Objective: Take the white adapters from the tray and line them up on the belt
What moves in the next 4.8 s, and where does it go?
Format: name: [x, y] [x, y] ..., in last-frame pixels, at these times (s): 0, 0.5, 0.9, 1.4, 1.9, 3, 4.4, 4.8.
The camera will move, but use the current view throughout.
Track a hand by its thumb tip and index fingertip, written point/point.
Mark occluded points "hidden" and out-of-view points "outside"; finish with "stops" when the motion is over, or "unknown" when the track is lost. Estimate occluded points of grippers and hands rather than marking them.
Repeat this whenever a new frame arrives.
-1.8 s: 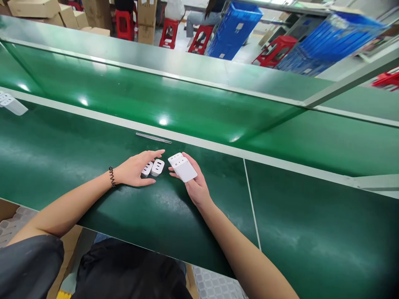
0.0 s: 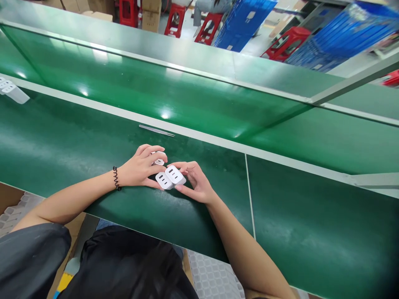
white adapter: [165, 180] [167, 181] [173, 163] [173, 166] stops
white adapter: [175, 175] [179, 178] [185, 165] [183, 171] stops
left hand: [165, 189]/[164, 172] [165, 191]/[165, 167] [160, 169]/[165, 150] [160, 176]/[166, 156] [161, 174]/[166, 155] [160, 179]/[170, 151] stops
right hand: [176, 187]/[182, 175] [171, 191]/[169, 173] [174, 171]/[179, 157] [173, 180]/[176, 153] [175, 177]/[177, 154] [173, 177]/[176, 155] [177, 178]/[177, 155] [177, 178]/[177, 155]

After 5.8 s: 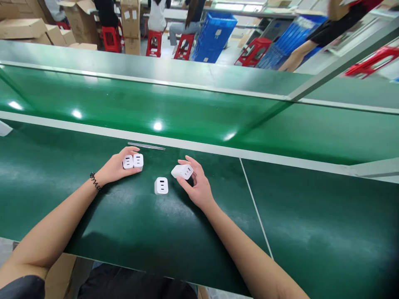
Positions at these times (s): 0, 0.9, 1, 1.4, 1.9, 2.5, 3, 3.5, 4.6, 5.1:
pair of white adapters: [133, 161] [125, 155] [126, 154] [126, 157] [134, 165] [136, 170] stops
white adapter: [183, 172] [138, 158] [139, 158] [138, 158] [145, 164] [149, 169] stops
left hand: [140, 170]/[137, 153] [131, 164]/[131, 150] [131, 164]/[131, 150] [135, 167]/[134, 144] [143, 171]/[142, 158] [146, 176]/[147, 163] stops
right hand: [179, 176]/[184, 158] [141, 168]/[138, 146] [146, 168]/[144, 147] [158, 157]/[156, 154] [152, 168]/[148, 152] [153, 186]/[147, 162] [153, 180]/[147, 162] stops

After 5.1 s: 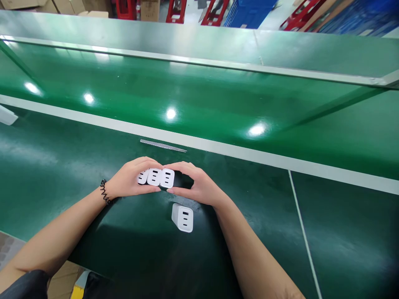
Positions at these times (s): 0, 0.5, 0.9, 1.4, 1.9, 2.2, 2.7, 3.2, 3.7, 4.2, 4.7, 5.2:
white adapter: [167, 178] [168, 178] [167, 178] [167, 178] [168, 178] [167, 178] [167, 178] [171, 176] [171, 176] [172, 175] stops
left hand: [160, 189]/[163, 171] [161, 190]/[164, 171] [147, 195]/[160, 156] [151, 190]/[159, 162] [150, 189]/[158, 169] stops
right hand: [168, 188]/[163, 171] [168, 188]/[163, 171] [168, 189]/[163, 170] [168, 189]/[163, 171] [168, 189]/[163, 170] [168, 189]/[163, 170] [168, 190]/[164, 171] [170, 187]/[170, 170] [170, 186]/[170, 169] [171, 186]/[170, 168] [177, 184]/[174, 165] [178, 184]/[173, 166]

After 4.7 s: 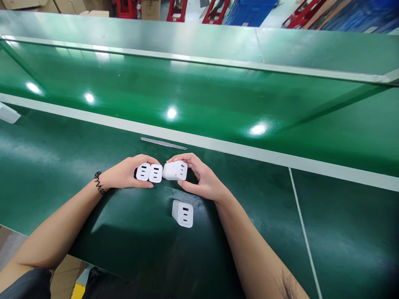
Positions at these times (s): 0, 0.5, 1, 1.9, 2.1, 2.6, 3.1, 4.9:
pair of white adapters: [149, 172] [149, 172] [149, 172] [165, 181] [165, 183] [155, 186] [32, 129] hidden
white adapter: [176, 170] [175, 171] [169, 174] [170, 175] [170, 175] [160, 175] [56, 126] hidden
left hand: [153, 185]/[159, 166] [153, 186]/[159, 166] [153, 185]/[159, 166] [160, 190]/[163, 158] [161, 192]/[164, 161] [163, 187]/[161, 163] [60, 127]/[53, 117] unknown
right hand: [178, 181]/[175, 162] [178, 181]/[174, 163] [170, 185]/[166, 167] [185, 169]/[173, 153] [186, 163]/[174, 153] [182, 159]/[171, 152] [182, 156]/[174, 151] outside

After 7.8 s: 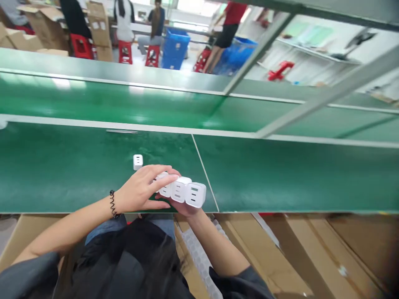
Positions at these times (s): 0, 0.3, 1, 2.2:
bunch of white adapters: [171, 187] [123, 174] [127, 153] [124, 147]
white adapter: [196, 194] [142, 173] [143, 146] [147, 137]
left hand: [170, 204]/[175, 177] [128, 184]/[129, 160] [128, 157]/[129, 145] [125, 150]/[131, 143]
right hand: [187, 183]/[168, 174] [134, 169]/[121, 165] [139, 145]/[137, 144] [148, 146]/[147, 128]

